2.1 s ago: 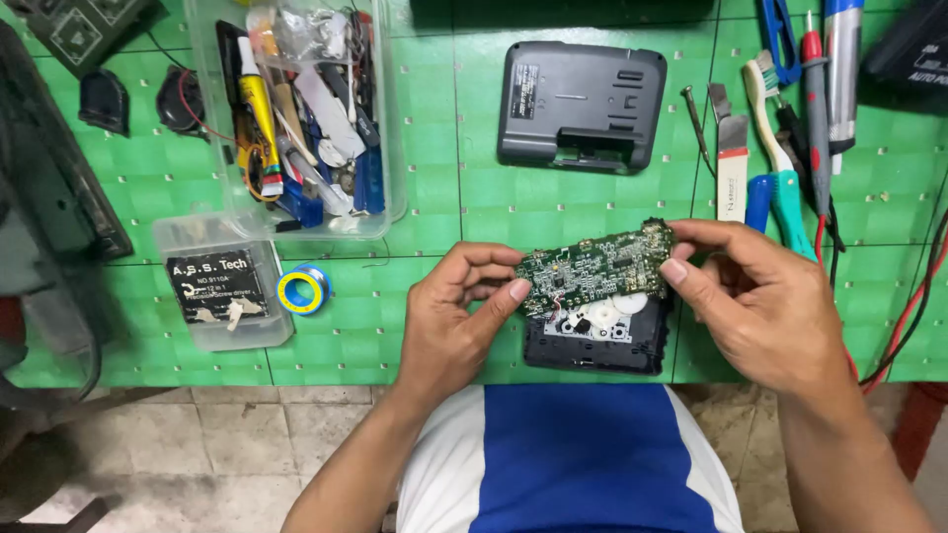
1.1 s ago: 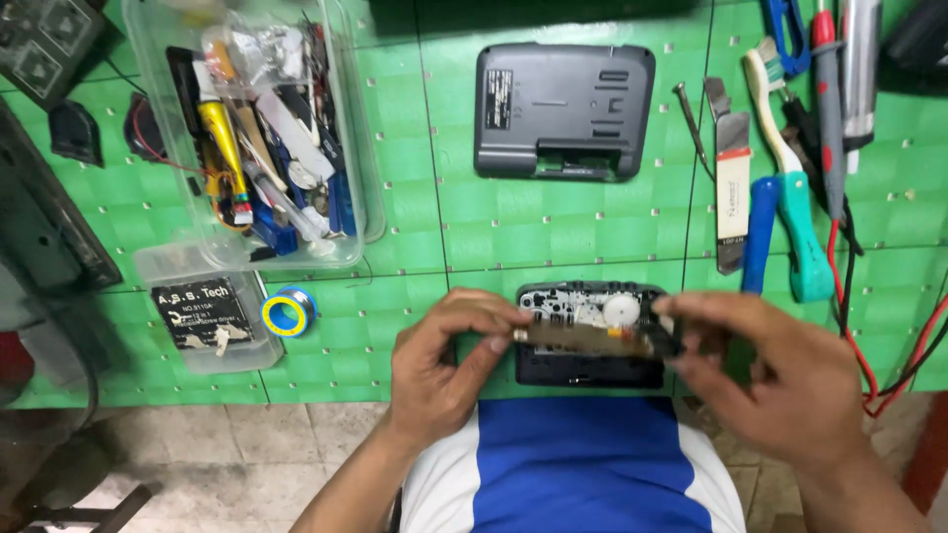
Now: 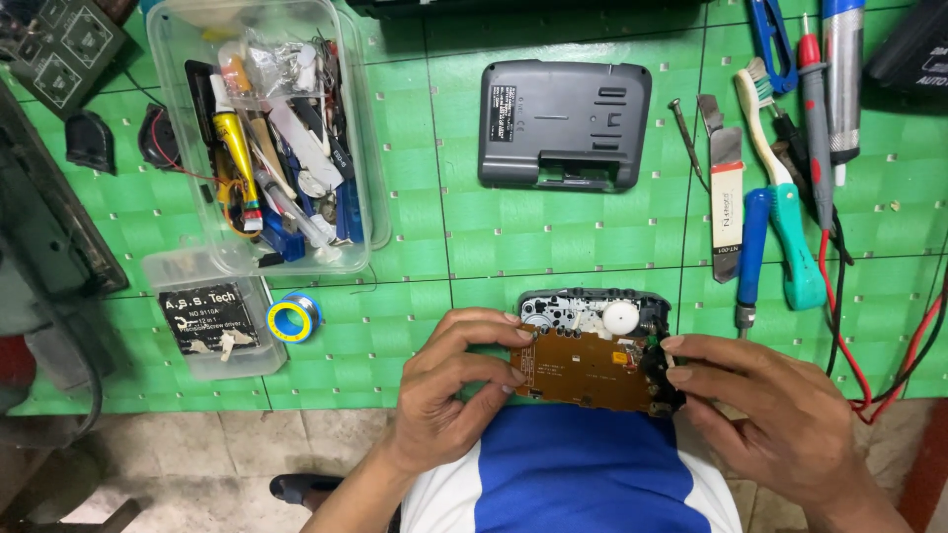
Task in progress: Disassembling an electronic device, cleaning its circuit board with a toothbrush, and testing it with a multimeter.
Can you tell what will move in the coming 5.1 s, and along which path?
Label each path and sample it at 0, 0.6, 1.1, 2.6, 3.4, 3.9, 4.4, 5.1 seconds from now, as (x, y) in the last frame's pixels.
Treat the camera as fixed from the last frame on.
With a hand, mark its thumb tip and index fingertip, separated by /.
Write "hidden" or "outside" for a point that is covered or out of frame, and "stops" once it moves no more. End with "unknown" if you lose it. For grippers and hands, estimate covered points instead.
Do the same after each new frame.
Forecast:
circuit board, green on one side and brown on the other: (592, 372) (600, 297) (595, 288) (586, 292) (592, 297) (581, 296) stops
black cassette player body with white gears: (592, 318) (592, 318) (586, 376) (584, 362) stops
teal and white toothbrush: (781, 181) (781, 181) (781, 181) (781, 181) (781, 181) (781, 181) (781, 181) (820, 240)
left hand: (510, 372)/(513, 375) (517, 300)/(516, 282) (548, 380)/(513, 222) (509, 321)/(502, 261) (514, 312)/(513, 255) (511, 309)/(503, 255) (514, 300)/(516, 254) (511, 292)/(516, 254)
right hand: (687, 393)/(677, 379) (681, 304)/(693, 255) (675, 295)/(674, 251) (664, 314)/(673, 241) (657, 327)/(683, 234) (650, 318)/(657, 248) (807, 274)/(827, 251) (850, 329)/(843, 258)

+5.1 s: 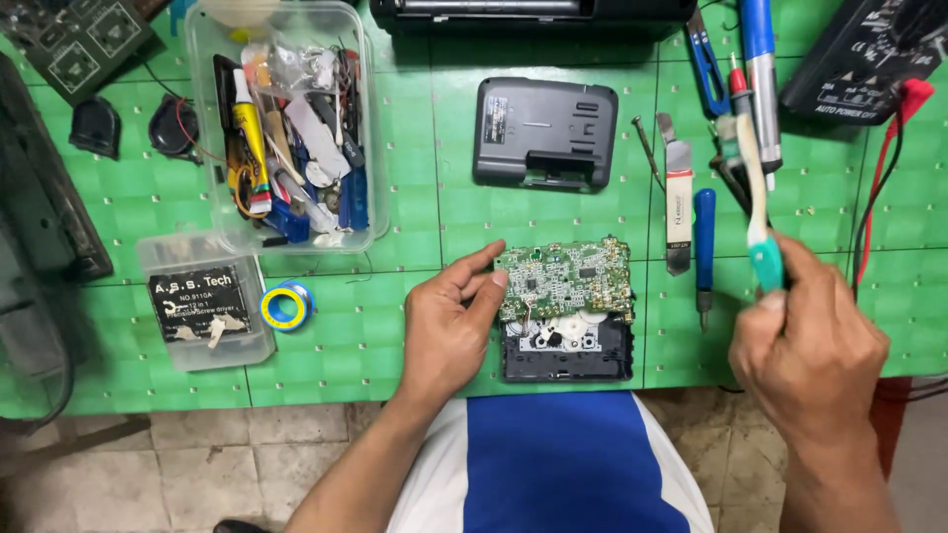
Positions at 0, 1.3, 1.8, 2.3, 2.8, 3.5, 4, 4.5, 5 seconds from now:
teal and white toothbrush: (760, 230) (715, 297) (620, 309) (595, 315) (608, 305) (637, 264) (655, 283) (706, 272) (687, 303)
right hand: (789, 301)/(779, 242) (741, 312)/(735, 283) (645, 328)/(636, 302) (626, 333)/(612, 304) (634, 324)/(620, 292) (657, 277)/(656, 255) (679, 291)/(674, 270) (728, 288)/(729, 267) (706, 322)/(702, 298)

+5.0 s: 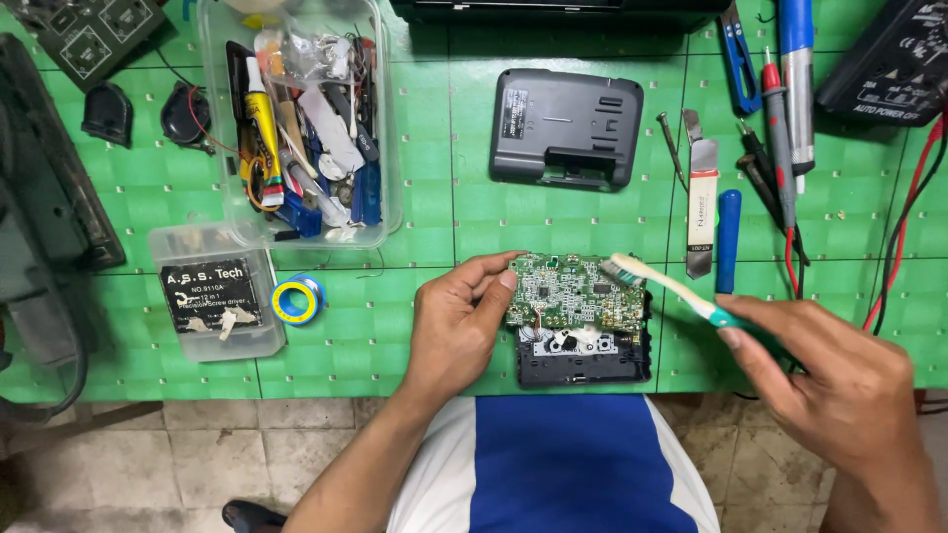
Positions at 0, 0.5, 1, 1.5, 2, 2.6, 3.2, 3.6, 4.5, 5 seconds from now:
circuit board, green on one side and brown on the other: (576, 292) (578, 295) (578, 297) (574, 299) (576, 301) (582, 306) (605, 340) (584, 376) (582, 360) (574, 348)
teal and white toothbrush: (707, 309) (668, 290) (648, 315) (670, 290) (626, 281) (664, 279) (690, 309) (685, 355) (662, 347) (683, 308)
left hand: (513, 275)/(528, 259) (513, 280)/(524, 264) (514, 280)/(527, 261) (513, 282)/(522, 265) (513, 283)/(524, 263) (517, 299)/(526, 278) (519, 360)/(538, 348) (525, 398)/(538, 392) (512, 387)/(530, 359) (513, 370)/(518, 346)
right hand: (726, 330)/(723, 304) (689, 316)/(694, 287) (664, 334)/(661, 307) (689, 321)/(688, 284) (648, 309)/(641, 276) (660, 309)/(665, 276) (682, 343)/(661, 301) (672, 396)/(678, 351) (648, 387)/(670, 340) (710, 349)/(717, 319)

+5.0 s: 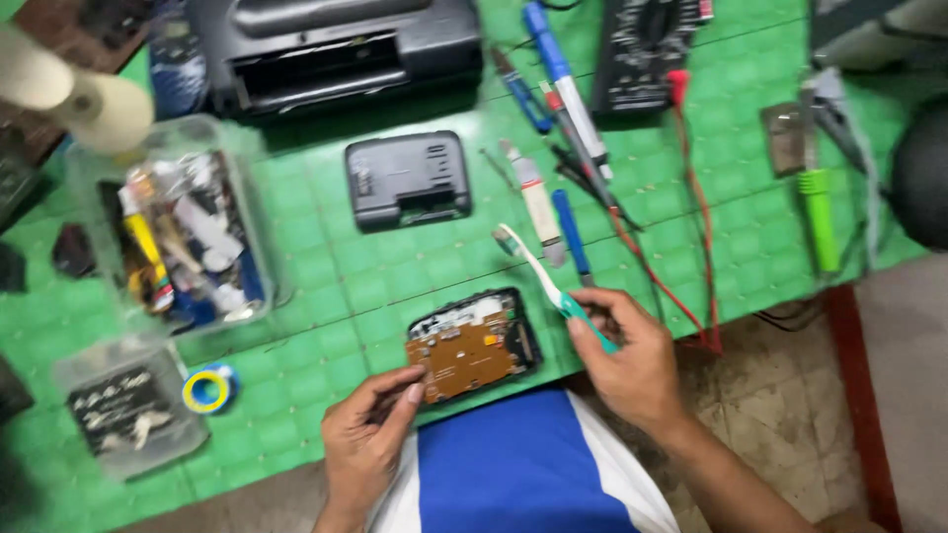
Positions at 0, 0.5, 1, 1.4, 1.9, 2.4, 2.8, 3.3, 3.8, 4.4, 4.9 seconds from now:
circuit board, green on one side and brown on the other: (468, 357) (456, 356) (462, 356) (458, 356) (446, 357) (436, 358) (436, 360) (463, 350) (461, 346) (462, 352) (459, 355)
teal and white toothbrush: (558, 296) (529, 266) stops
light gray two-pin power plug: (829, 86) (829, 86) (818, 92) (908, 69) outside outside outside hidden hidden hidden hidden
right hand: (577, 321)/(575, 295) (691, 219)/(690, 238) (830, 110)/(841, 92) (928, 95)/(940, 82) outside outside outside outside unknown

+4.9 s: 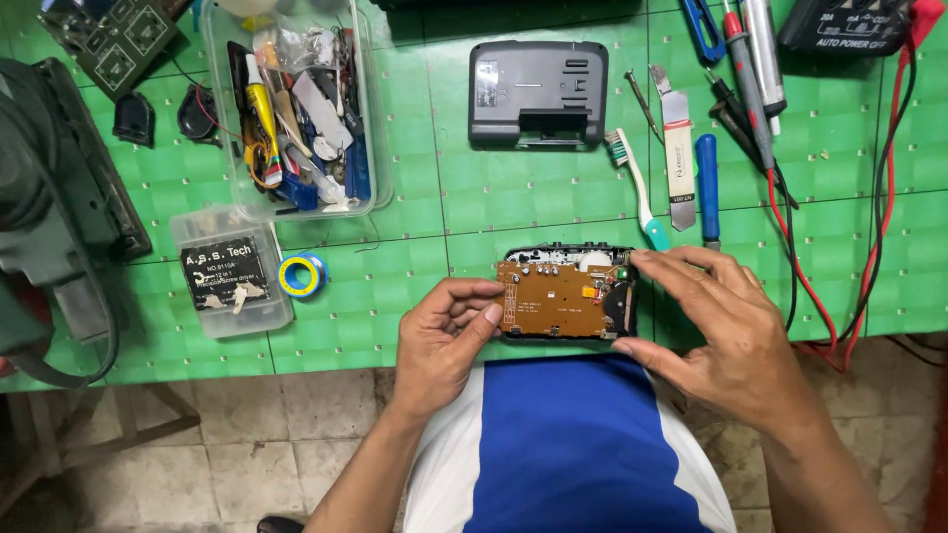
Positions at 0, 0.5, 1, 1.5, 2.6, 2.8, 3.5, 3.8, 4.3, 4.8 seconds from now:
left hand: (499, 311)/(498, 290) (498, 310)/(499, 292) (502, 314)/(502, 297) (503, 317)/(504, 301) (502, 317)/(503, 300) (502, 316)/(503, 300) (503, 313)/(503, 295) (502, 312)/(478, 256) (505, 318)/(500, 292) (504, 321)/(502, 291)
right hand: (615, 347)/(637, 259) (604, 348)/(655, 279) (600, 329)/(642, 292) (603, 324)/(645, 286) (603, 323)/(649, 283) (604, 325)/(644, 294) (606, 319)/(646, 288) (609, 319)/(645, 285) (604, 308)/(666, 250) (566, 284)/(581, 247)

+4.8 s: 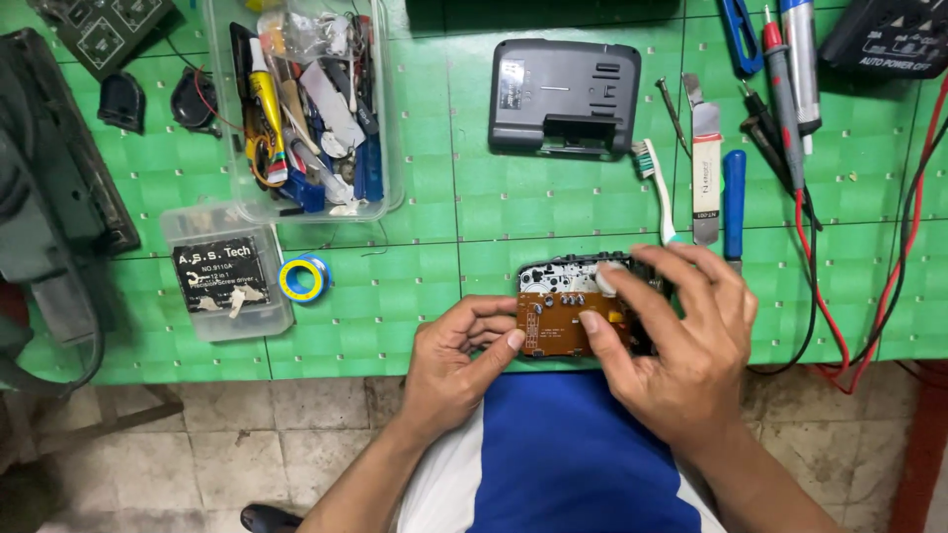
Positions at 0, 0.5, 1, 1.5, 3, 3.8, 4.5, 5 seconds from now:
circuit board, green on one side and brown on the other: (567, 324) (544, 322) (530, 320) (580, 319) (572, 297) (610, 246) (633, 215) (625, 228)
black cassette player body with white gears: (575, 281) (575, 281) (575, 281) (575, 281) (575, 281) (570, 295) (554, 283) (549, 306)
left hand: (521, 337)/(518, 305) (521, 336)/(520, 299) (520, 332)/(519, 293) (518, 330)/(515, 289) (505, 308)/(475, 238) (502, 265)/(489, 225) (516, 253)/(530, 220) (504, 288)/(507, 213)
right hand: (590, 305)/(608, 268) (554, 292)/(556, 282) (532, 306)/(518, 266) (667, 347)/(697, 244) (650, 315)/(640, 283) (664, 269)/(670, 233) (692, 249)/(691, 244) (680, 254)/(691, 222)

